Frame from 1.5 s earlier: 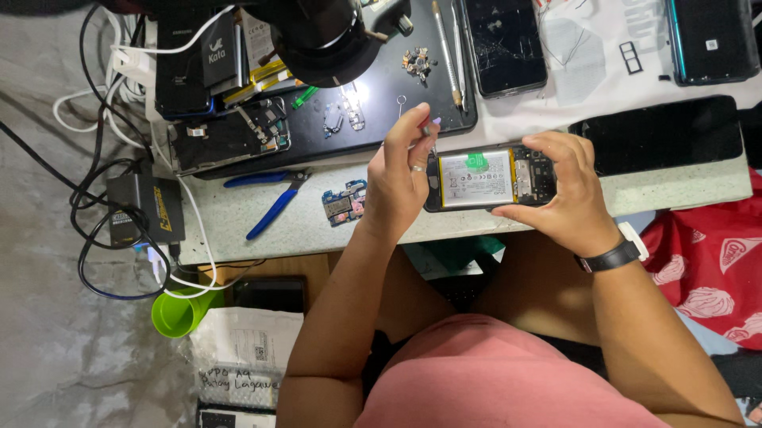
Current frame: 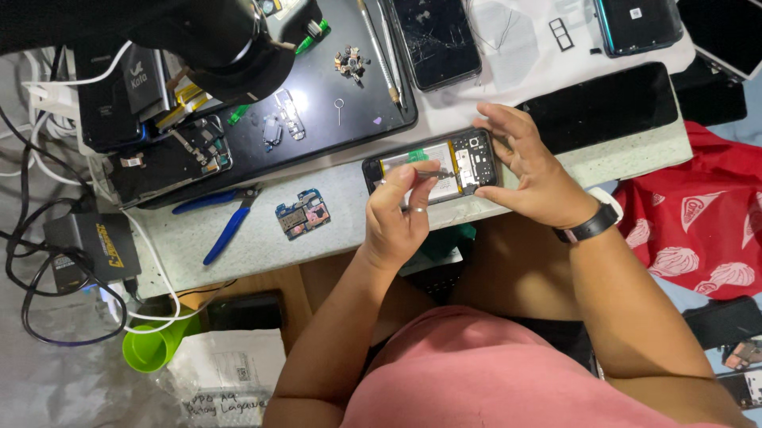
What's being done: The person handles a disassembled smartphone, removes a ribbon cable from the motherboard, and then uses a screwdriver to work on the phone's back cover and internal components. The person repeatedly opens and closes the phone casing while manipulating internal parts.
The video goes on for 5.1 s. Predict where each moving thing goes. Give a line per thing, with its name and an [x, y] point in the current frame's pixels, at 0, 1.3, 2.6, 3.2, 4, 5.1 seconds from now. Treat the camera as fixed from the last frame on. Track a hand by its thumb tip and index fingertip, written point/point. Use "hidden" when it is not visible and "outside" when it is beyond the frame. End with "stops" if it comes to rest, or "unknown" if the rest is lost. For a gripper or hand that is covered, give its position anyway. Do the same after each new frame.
opened smartphone with green battery tab: [431, 170] [431, 163] [444, 181] [435, 176] [444, 170] [453, 172]
red-capped precision screwdriver: [419, 176] [379, 174] [358, 187] [343, 186] [347, 187] [353, 179]
left hand: [431, 181]/[408, 171] [400, 179]/[358, 164] [387, 192]/[376, 179] [381, 189]/[373, 183] [386, 189]/[370, 173] [390, 189]/[375, 173]
right hand: [478, 200]/[486, 109] [481, 178]/[489, 139] [490, 178]/[488, 167] [481, 180]/[480, 160] [500, 177]/[519, 119] [504, 171]/[511, 147]

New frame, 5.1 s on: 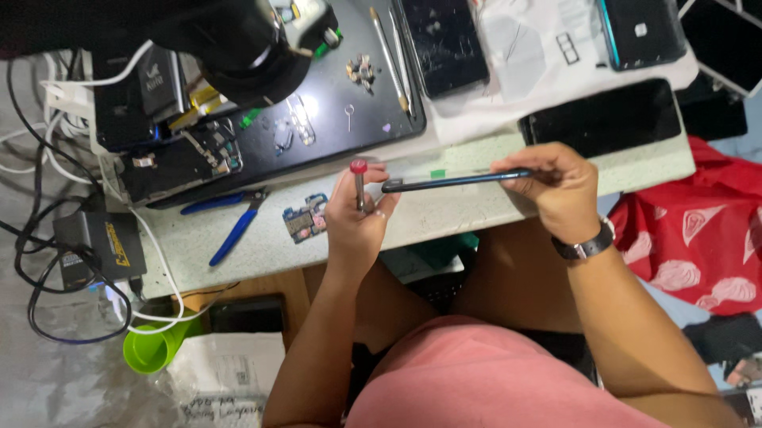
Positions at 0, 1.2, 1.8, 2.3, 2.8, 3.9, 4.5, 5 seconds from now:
opened smartphone with green battery tab: [457, 181] [458, 174] [464, 178] [474, 174] [468, 175] [400, 167] [391, 166] [391, 165]
red-capped precision screwdriver: [360, 184] [377, 30] [383, 48] stops
left hand: [395, 196]/[382, 179] [387, 58]/[393, 48] [453, 64]/[454, 58] outside [360, 157]/[380, 136] [346, 194]/[341, 193] [432, 156]/[430, 142] [440, 148]/[439, 134]
right hand: [506, 180]/[514, 157] [508, 182]/[514, 164] [510, 185]/[517, 169] [517, 187]/[523, 170] [516, 183]/[524, 170] [450, 177]/[451, 161] [443, 172]/[442, 153] [442, 171]/[443, 150]

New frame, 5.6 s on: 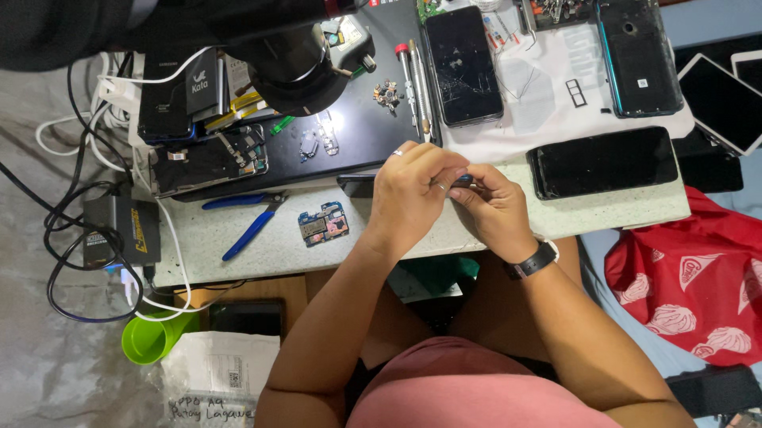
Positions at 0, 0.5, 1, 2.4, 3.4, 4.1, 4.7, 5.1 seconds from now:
opened smartphone with green battery tab: [407, 183] [407, 182] [408, 181] [409, 182] [478, 192] [484, 188] [476, 192] [484, 191]
black SIM card tray: hidden hidden hidden hidden hidden [453, 147] [562, 67] [563, 76]
left hand: [459, 170]/[460, 163] [449, 176]/[459, 172] [438, 153]/[440, 146] [448, 175]/[449, 168] [451, 148]/[452, 148] [430, 138]/[434, 143] [549, 62]/[541, 57] [570, 45]/[573, 43]
right hand: [455, 193]/[455, 176] [455, 189]/[456, 171] [453, 186]/[454, 170] [459, 188]/[457, 168] [474, 185]/[490, 150] [487, 177]/[495, 148] stops

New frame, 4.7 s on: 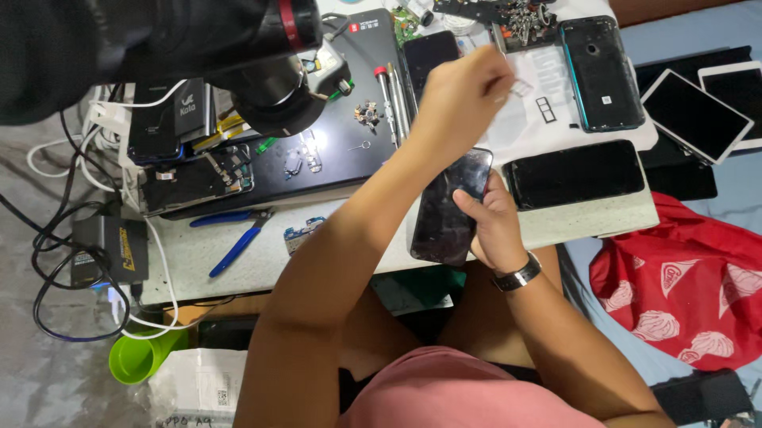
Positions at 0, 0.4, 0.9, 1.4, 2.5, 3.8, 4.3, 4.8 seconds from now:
opened smartphone with green battery tab: [451, 207] [458, 205] [465, 201] [447, 196] [431, 188] [467, 181] stops
black SIM card tray: [520, 88] [523, 96] [525, 106] stops
left hand: [509, 84]/[501, 80] [534, 66]/[536, 64] [446, 220]/[439, 191] [445, 239]/[437, 212] [426, 182]/[424, 171] [456, 208]/[460, 176] [458, 205]/[465, 181] [462, 197]/[467, 173]
right hand: [458, 193]/[462, 164] [461, 190]/[466, 162] [476, 186]/[491, 157] [456, 202]/[466, 156] [425, 205]/[467, 121] [460, 203]/[492, 149] [472, 198]/[495, 151] [475, 191]/[495, 144]

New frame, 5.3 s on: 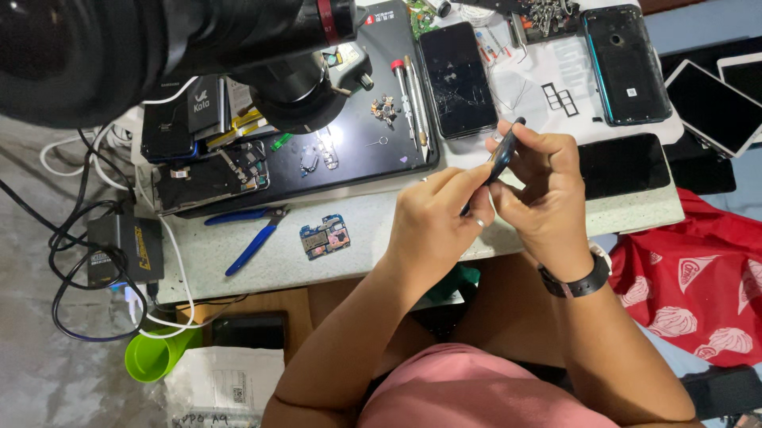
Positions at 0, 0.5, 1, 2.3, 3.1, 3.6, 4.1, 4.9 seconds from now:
opened smartphone with green battery tab: [493, 166] [489, 169] [486, 176] [479, 183] [485, 190] [488, 196] [483, 204] [478, 200]
left hand: [482, 191]/[487, 165] [474, 204]/[481, 164] [463, 220]/[468, 179] [455, 240]/[459, 189] [449, 262]/[466, 205] [442, 260]/[459, 220] [437, 254]/[449, 228] [442, 253]/[443, 231]
right hand: [491, 187]/[519, 134] [478, 201]/[513, 137] [467, 224]/[516, 137] [462, 240]/[489, 169] [457, 252]/[487, 181] [462, 245]/[475, 186] [452, 254]/[490, 183] [449, 255]/[480, 193]

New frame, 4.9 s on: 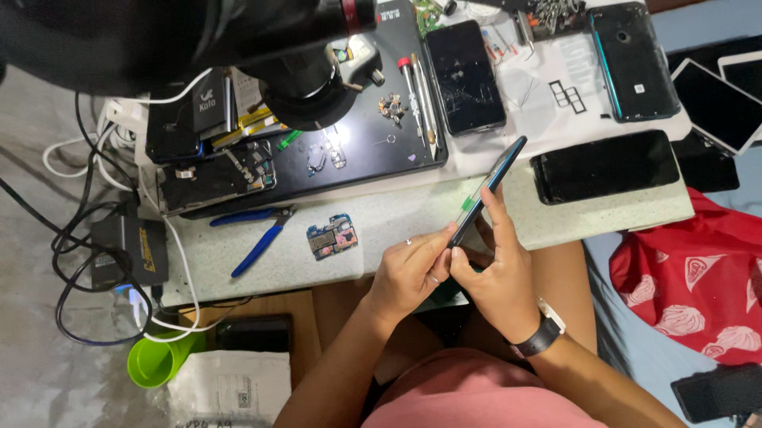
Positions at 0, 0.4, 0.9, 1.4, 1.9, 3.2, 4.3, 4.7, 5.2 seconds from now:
opened smartphone with green battery tab: [486, 194] [488, 191] [490, 188] [492, 194] [486, 173] [483, 177] [469, 173] [478, 177] [476, 170]
left hand: [449, 248]/[450, 226] [447, 256]/[454, 223] [448, 255]/[455, 228] [467, 259]/[475, 221] [493, 192]/[479, 172] [476, 233]/[478, 164] [457, 229]/[466, 171] [463, 223]/[472, 171] [465, 226]/[467, 177]
right hand: [456, 250]/[488, 187] [456, 251]/[488, 192] [454, 248]/[489, 192] [477, 249]/[505, 174] [487, 174]/[462, 172] [477, 216]/[470, 148] [468, 215]/[475, 128] [474, 213]/[491, 126] [470, 211]/[485, 129]

